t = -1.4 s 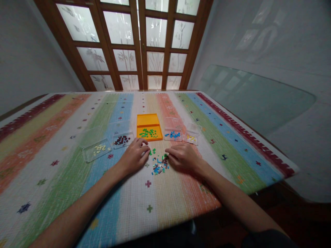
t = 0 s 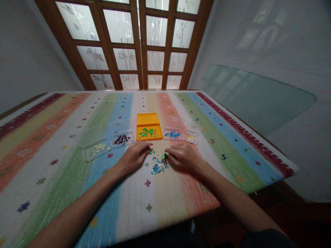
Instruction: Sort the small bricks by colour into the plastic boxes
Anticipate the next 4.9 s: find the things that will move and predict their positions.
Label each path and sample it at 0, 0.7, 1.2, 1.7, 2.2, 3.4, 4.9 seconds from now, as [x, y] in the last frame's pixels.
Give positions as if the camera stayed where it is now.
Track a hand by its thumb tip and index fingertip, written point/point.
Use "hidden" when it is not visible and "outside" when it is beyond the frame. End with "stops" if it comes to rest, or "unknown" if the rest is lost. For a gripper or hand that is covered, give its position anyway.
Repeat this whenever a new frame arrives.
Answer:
small green bricks: [153, 152] [155, 154] [153, 151] [151, 148] [150, 145] hidden hidden
left hand: [149, 151]/[154, 146] [153, 155]/[161, 154] [149, 157]/[155, 159] [149, 155]/[151, 161] [148, 144]/[151, 146] [138, 125]/[143, 121] [133, 159]/[130, 170]

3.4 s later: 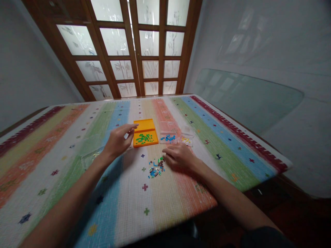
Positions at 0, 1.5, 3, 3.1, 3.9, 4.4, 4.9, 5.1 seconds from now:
small green bricks: [162, 158] [161, 160] [154, 130] hidden hidden hidden hidden hidden
left hand: [133, 131]/[139, 127] [130, 164]/[127, 175] stops
right hand: [166, 154]/[167, 158] [164, 159]/[163, 161] [157, 132]/[152, 133] [157, 132]/[153, 133] [159, 164]/[155, 163] [157, 166]/[154, 167] [154, 165]/[151, 165] [156, 161]/[152, 164]

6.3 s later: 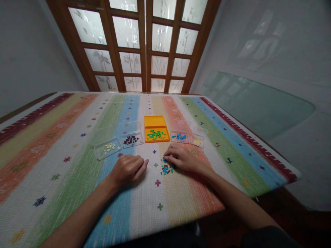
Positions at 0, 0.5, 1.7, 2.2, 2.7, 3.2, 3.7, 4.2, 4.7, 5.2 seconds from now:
small blue bricks: [164, 160] [163, 161] [162, 161] [185, 134] [182, 135] hidden hidden hidden hidden hidden
right hand: [166, 158]/[165, 160] [163, 164]/[161, 162] [168, 163]/[164, 165] [184, 134]/[184, 135] [184, 136]/[180, 135] [188, 134]/[180, 133] [183, 152]/[179, 153] [179, 163]/[172, 163] [180, 165]/[172, 164] [176, 162]/[171, 162]

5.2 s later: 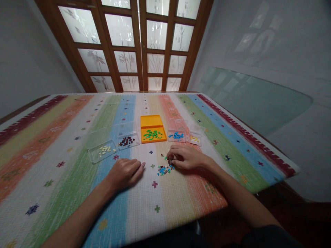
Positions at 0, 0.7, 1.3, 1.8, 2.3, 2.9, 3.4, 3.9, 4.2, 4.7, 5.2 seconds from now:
small dark brown bricks: [169, 161] [165, 157] [162, 157] [170, 160] [170, 162] [170, 162] [173, 156] [161, 143] [132, 138] [132, 137] hidden
right hand: [173, 162]/[169, 162] [167, 158]/[167, 159] [163, 158]/[163, 158] [172, 157]/[170, 158] [174, 164]/[169, 164] [174, 161]/[170, 166] [176, 157]/[174, 160] [160, 148]/[159, 148] [134, 140]/[132, 140] [136, 137]/[131, 138] [176, 151]/[174, 152]

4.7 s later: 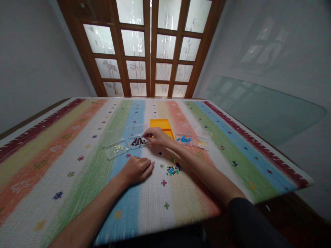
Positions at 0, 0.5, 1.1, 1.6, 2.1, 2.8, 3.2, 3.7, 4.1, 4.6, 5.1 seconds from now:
small dark brown bricks: [177, 165] [177, 165] [177, 165] [181, 160] [180, 160] [181, 160] [183, 161] [180, 155] [177, 150] [174, 144] [141, 139]
left hand: [153, 164]/[147, 170] [156, 165]/[151, 172] [177, 164]/[184, 162] [178, 161]/[184, 163] [177, 160]/[184, 164] [178, 162]/[185, 165] [181, 162]/[189, 165] [179, 162]/[179, 169] [178, 161]/[177, 165] [174, 147]/[174, 148] [143, 139]/[140, 140]
right hand: [146, 138]/[142, 139] [184, 154]/[182, 154] [188, 152]/[183, 152] stops

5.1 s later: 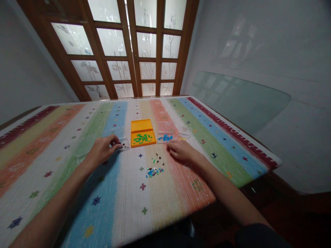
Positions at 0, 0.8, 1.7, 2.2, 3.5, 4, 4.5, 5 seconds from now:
small dark brown brick: [157, 154] [158, 154] [120, 139] hidden hidden hidden hidden hidden
small dark brown brick: [163, 164] [163, 164] [163, 164] [163, 164] [163, 164] [166, 163] [142, 152] [118, 141]
left hand: [121, 144]/[118, 145] [158, 161]/[159, 164] [120, 140]/[121, 140] [116, 142]/[117, 142] [161, 155]/[163, 157] [164, 164]/[166, 169] [160, 162]/[163, 167] [118, 142]/[121, 141]

